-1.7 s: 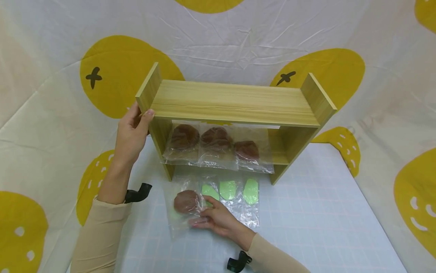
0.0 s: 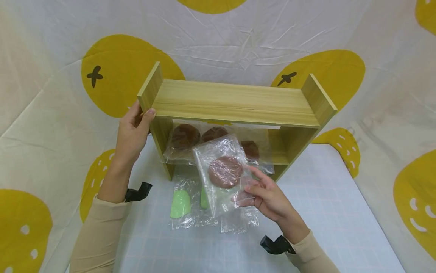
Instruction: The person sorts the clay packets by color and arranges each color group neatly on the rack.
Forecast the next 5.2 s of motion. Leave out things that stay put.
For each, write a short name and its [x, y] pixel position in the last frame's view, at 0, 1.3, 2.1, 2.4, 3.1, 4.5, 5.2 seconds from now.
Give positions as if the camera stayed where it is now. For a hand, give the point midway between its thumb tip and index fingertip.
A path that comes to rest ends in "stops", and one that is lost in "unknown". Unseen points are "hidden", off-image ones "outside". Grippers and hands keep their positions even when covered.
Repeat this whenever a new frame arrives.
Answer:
brown clay packet: [224, 174] [273, 156] [272, 160] [272, 160] [270, 151] [269, 148] [269, 148]
right hand: [243, 178] [289, 166] [279, 186] [279, 185] [281, 172] [279, 178] [272, 187]

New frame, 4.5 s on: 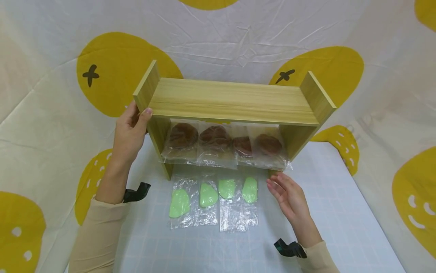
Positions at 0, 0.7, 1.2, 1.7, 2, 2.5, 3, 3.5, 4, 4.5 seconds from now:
right hand: [279, 176] [271, 186] [267, 197] [264, 196] [261, 196] [252, 198] [244, 199] [238, 199] stops

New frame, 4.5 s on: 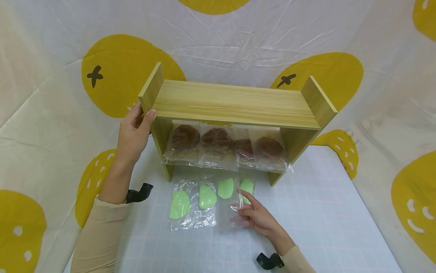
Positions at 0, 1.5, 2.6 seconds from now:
green clay packet: [228, 201] [230, 171] [194, 75]
right hand: [238, 203] [249, 169] [206, 67]

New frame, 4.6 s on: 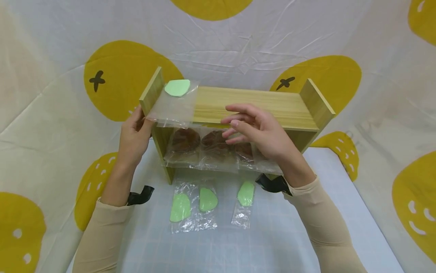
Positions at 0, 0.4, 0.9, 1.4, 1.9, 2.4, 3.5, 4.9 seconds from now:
right hand: [227, 116] [236, 148] [234, 175] [232, 189] [228, 191] [223, 191] [210, 192] [214, 202]

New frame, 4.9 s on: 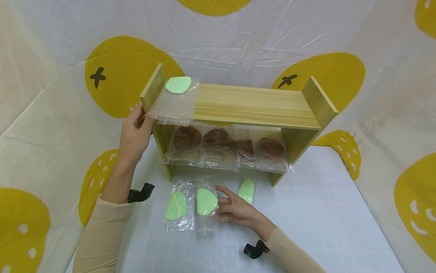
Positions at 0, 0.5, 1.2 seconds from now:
right hand: [214, 200] [217, 202] [223, 199]

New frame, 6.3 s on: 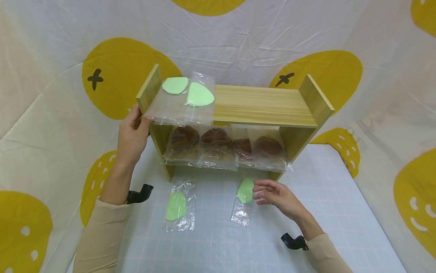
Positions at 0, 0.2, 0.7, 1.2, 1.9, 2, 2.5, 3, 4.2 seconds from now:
right hand: [258, 191] [259, 189] [261, 185] [257, 181] [252, 185] [252, 185] [252, 185] [251, 186] [254, 183]

